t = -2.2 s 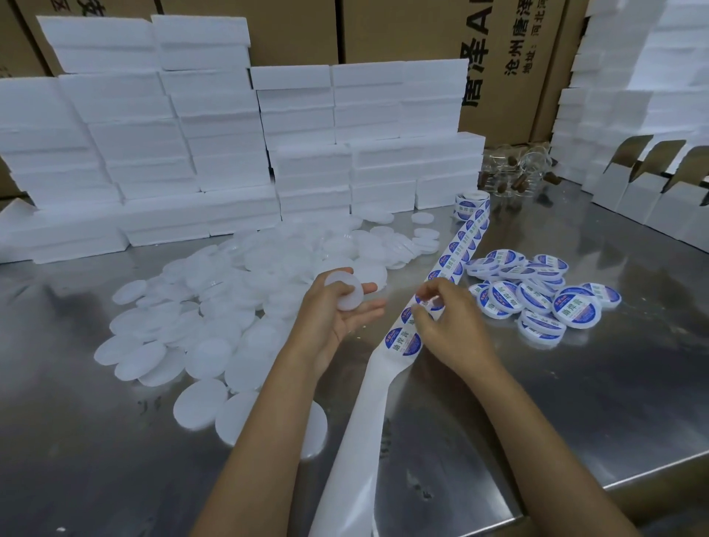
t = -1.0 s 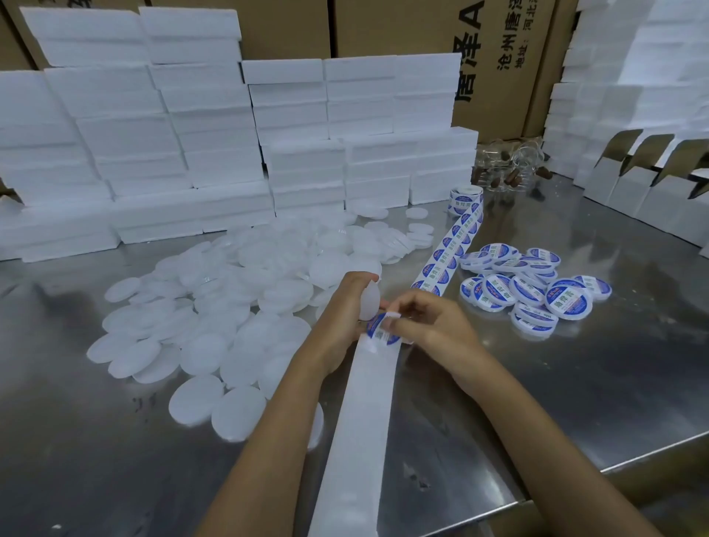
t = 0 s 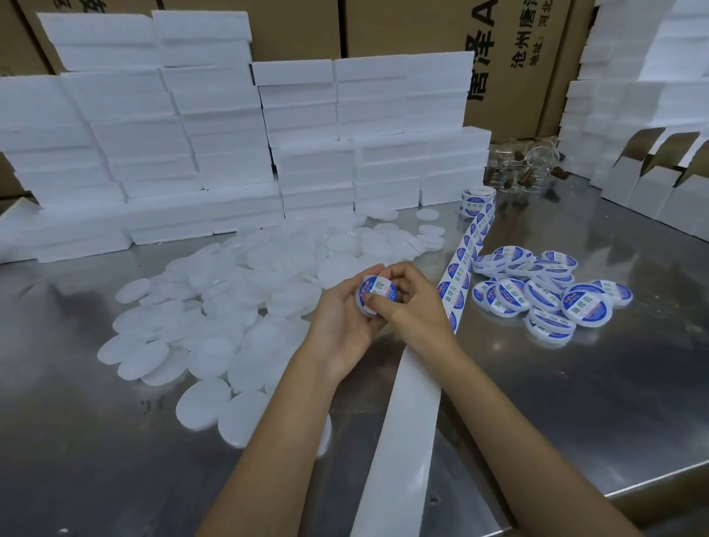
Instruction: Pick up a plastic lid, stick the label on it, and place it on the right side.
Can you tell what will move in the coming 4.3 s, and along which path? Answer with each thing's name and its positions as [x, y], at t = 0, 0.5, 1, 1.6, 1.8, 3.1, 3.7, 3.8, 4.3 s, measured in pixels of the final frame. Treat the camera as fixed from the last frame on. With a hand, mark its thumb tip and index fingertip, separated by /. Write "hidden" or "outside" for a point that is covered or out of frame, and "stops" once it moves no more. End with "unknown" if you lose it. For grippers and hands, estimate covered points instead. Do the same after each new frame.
white plastic lid: [376, 296] [378, 288] [385, 293] [376, 293] [376, 288] [398, 278] [534, 278] hidden hidden
round blue and white label: [378, 293] [379, 287] [386, 291] [376, 293] [376, 288] [398, 278] [534, 278] hidden hidden
left hand: [364, 281]/[384, 274] [373, 277]/[393, 267] [368, 274]/[402, 274] [371, 269]/[396, 272] [366, 270]/[385, 266] [395, 297]/[381, 254] [375, 288]/[371, 270] [368, 286]/[365, 269] [324, 286]/[329, 270]
right hand: [365, 297]/[377, 281] [357, 292]/[397, 288] [367, 284]/[401, 290] [383, 278]/[384, 291] [365, 289]/[377, 285] [415, 276]/[403, 255] [529, 276]/[544, 261] [524, 273]/[532, 254] [384, 270]/[392, 248]

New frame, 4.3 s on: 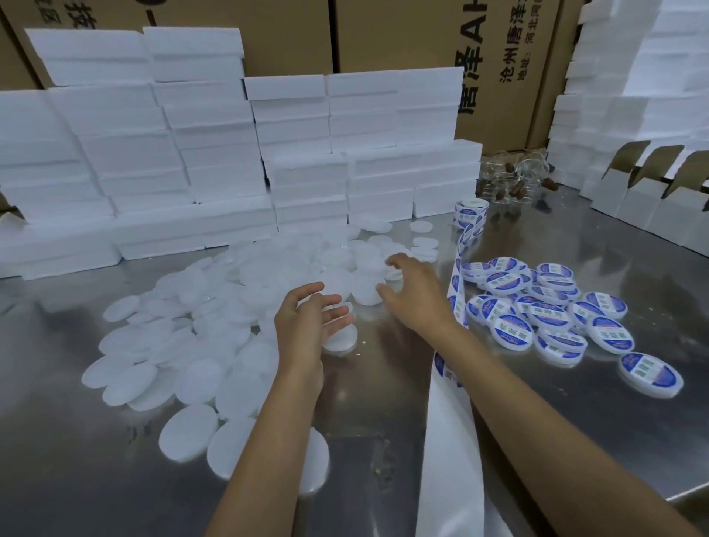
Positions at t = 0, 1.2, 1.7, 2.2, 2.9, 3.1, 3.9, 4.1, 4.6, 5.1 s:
strip of blue round labels: [445, 368] [445, 368] [377, 365] [376, 373] [400, 363] [475, 366] stops
white plastic lid: hidden [356, 296] [353, 312] [359, 324] [360, 320] [362, 317] [371, 313] [366, 309] [376, 311] [377, 312]
round blue and white label: [445, 370] [445, 370] [370, 370] [370, 372] [391, 300] [371, 311] [371, 313] [367, 308] [377, 312] [378, 314]
left hand: [318, 303]/[323, 287] [351, 294]/[363, 278] [357, 304]/[361, 286] [361, 303]/[370, 297] [358, 294]/[378, 301] [365, 301]/[389, 300] [364, 301]/[378, 293] [356, 298]/[374, 290] [374, 295]/[394, 291] [378, 297]/[392, 291]
right hand: [379, 285]/[386, 263] [446, 295]/[439, 302] [370, 365]/[376, 344] [368, 362]/[367, 352] [389, 304]/[399, 288] [364, 312]/[379, 297] [362, 317]/[380, 297] [352, 316]/[390, 281] [388, 286]/[401, 304] [393, 292]/[400, 303]

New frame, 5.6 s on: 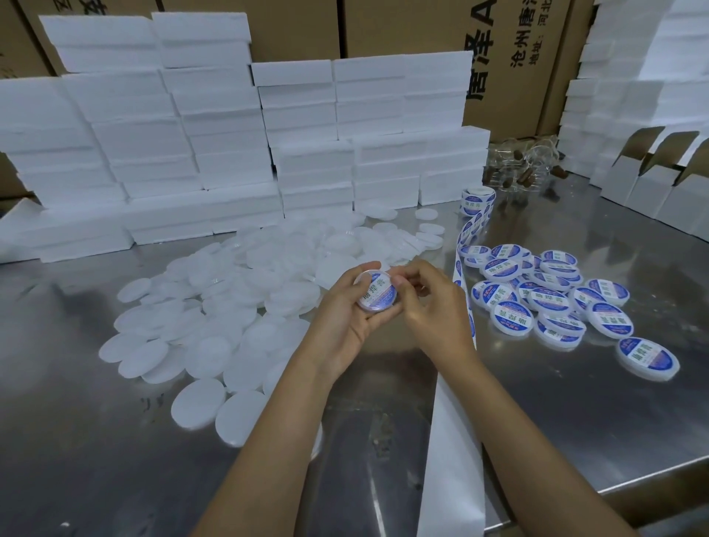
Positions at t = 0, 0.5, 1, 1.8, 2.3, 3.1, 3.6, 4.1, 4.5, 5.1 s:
strip of blue round labels: [469, 335] [469, 335] [469, 335] [469, 335] [469, 335] [469, 335] [416, 347] [389, 352] [383, 349] [391, 350]
white plastic lid: [376, 290] [375, 284] [449, 253] [499, 260] hidden hidden hidden hidden hidden hidden
white plastic lid: hidden hidden hidden hidden [373, 272] [380, 277] [372, 292] [369, 302] [369, 303] [366, 314]
round blue and white label: [376, 290] [375, 284] [449, 253] [499, 260] hidden hidden hidden hidden hidden hidden
round blue and white label: [460, 353] [460, 353] [460, 353] [460, 353] hidden hidden [409, 355] [383, 354] [384, 343] [412, 294]
left hand: [369, 276]/[382, 269] [376, 272]/[380, 258] [367, 266]/[368, 254] [346, 291]/[349, 267] [330, 281]/[338, 270] [381, 283]/[385, 261] [375, 297]/[384, 270] [366, 304]/[379, 281] [363, 300]/[381, 278] [365, 311]/[381, 301]
right hand: [395, 279]/[390, 278] [379, 284]/[389, 271] [458, 253]/[468, 246] [519, 262]/[512, 248] [361, 285]/[382, 259] [386, 296]/[393, 256] [415, 354]/[412, 334] [381, 345]/[385, 330] [385, 335]/[377, 324] [409, 296]/[414, 286]

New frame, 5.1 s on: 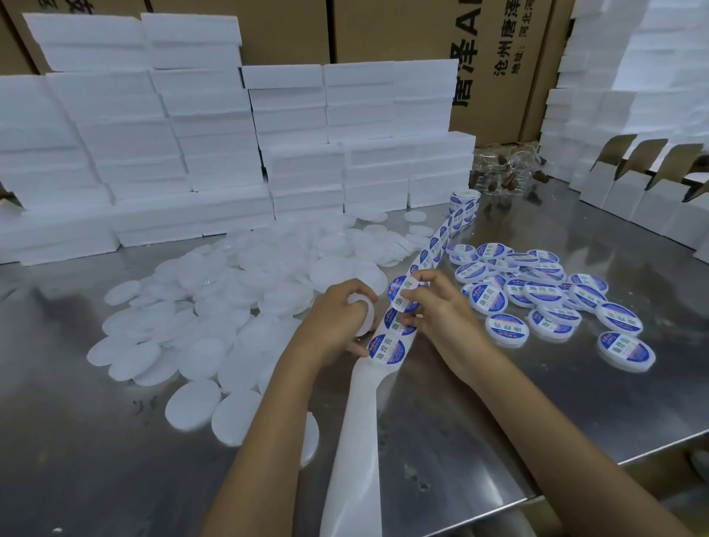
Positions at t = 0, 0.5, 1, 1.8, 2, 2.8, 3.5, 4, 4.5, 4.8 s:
strip of blue round labels: [390, 343] [453, 381] stops
white plastic lid: [360, 313] [379, 300] [390, 299] [396, 288] [396, 292] [394, 291] [391, 290] [395, 286] [404, 299] [390, 299]
round blue and white label: [404, 293] [399, 295] [392, 298] [395, 288] [394, 293] [392, 291] [390, 290] [393, 286] [403, 299] [389, 299]
left hand: [359, 310]/[375, 301] [374, 283]/[390, 280] [379, 281]/[400, 278] [394, 273]/[409, 268] [394, 273]/[411, 271] [389, 268]/[409, 271] [379, 274]/[397, 268] [387, 281]/[378, 273] [412, 290]/[408, 275] [380, 264]/[394, 276]
right hand: [402, 294]/[407, 285] [389, 295]/[396, 284] [382, 302]/[388, 284] [380, 292]/[408, 291] [408, 276]/[414, 296] [403, 275]/[411, 297] [387, 288]/[395, 294] [402, 275]/[407, 291] [417, 271]/[409, 296] [398, 282]/[416, 322]

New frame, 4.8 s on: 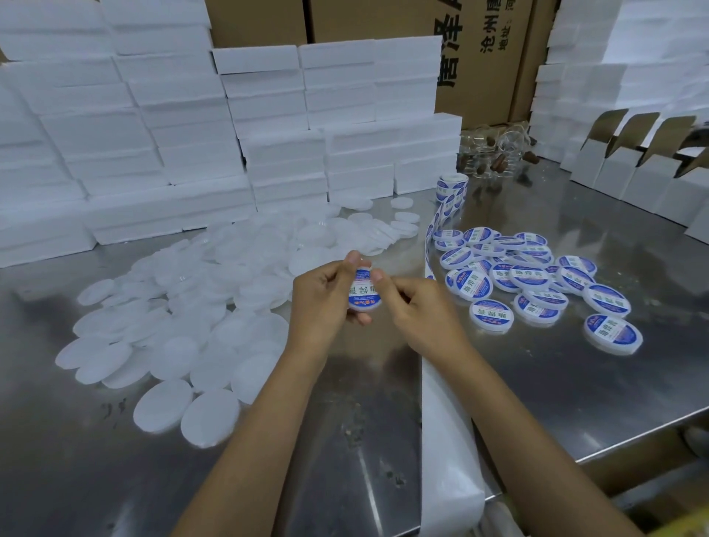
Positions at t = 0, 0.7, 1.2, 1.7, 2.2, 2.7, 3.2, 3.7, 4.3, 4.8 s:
strip of blue round labels: [433, 371] [433, 371] [433, 371] [433, 371] [433, 371] [375, 340] [350, 351] [343, 353] [429, 332] [429, 332]
white plastic lid: [363, 289] [494, 255] stops
white plastic lid: hidden hidden [318, 311] [336, 282] [336, 273] [334, 281] [341, 300] [342, 300] [338, 292] [348, 285]
round blue and white label: [363, 289] [494, 255] stops
round blue and white label: [425, 352] [425, 352] hidden hidden hidden [371, 351] [343, 361] [342, 354] [344, 278] [343, 285]
left hand: [355, 253]/[370, 265] [332, 267]/[347, 259] [262, 278]/[279, 258] [305, 259]/[310, 251] [343, 274]/[344, 243] [342, 288]/[349, 262] [350, 290]/[355, 278] [346, 284]/[355, 276] [338, 277]/[360, 271] [343, 271]/[357, 262]
right hand: [374, 271]/[396, 312] [495, 249]/[479, 277] [328, 320]/[330, 307] [356, 275]/[353, 280] [399, 249]/[392, 244] [387, 330]/[376, 329] [345, 353]/[348, 330] [349, 341]/[353, 332] [347, 278]/[357, 266] [345, 286]/[354, 271]

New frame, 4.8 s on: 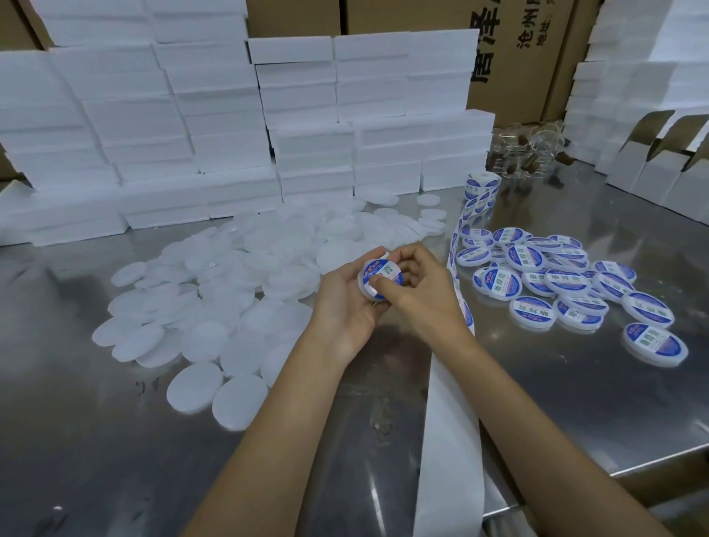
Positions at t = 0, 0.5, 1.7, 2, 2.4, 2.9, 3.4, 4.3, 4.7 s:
white plastic lid: [379, 279] [374, 277] [389, 274] [383, 279] [385, 275] [455, 234] [536, 255] stops
white plastic lid: hidden hidden hidden hidden hidden hidden [380, 263] [361, 258] [370, 259]
round blue and white label: [381, 277] [376, 274] [391, 272] [385, 278] [385, 274] [456, 234] [536, 254] stops
left hand: [374, 264]/[388, 256] [370, 263]/[385, 254] [365, 253]/[396, 255] [373, 256]/[395, 259] [386, 266]/[393, 256] [360, 235]/[376, 236] [363, 243]/[375, 241] [324, 268]/[334, 254] [369, 252]/[374, 246]
right hand: [376, 280]/[387, 265] [367, 280]/[405, 233] [382, 261]/[398, 285] [378, 273]/[398, 300] [402, 261]/[404, 299] [456, 238]/[438, 262] [524, 255]/[505, 242] [370, 255]/[382, 258] [385, 238]/[363, 271]

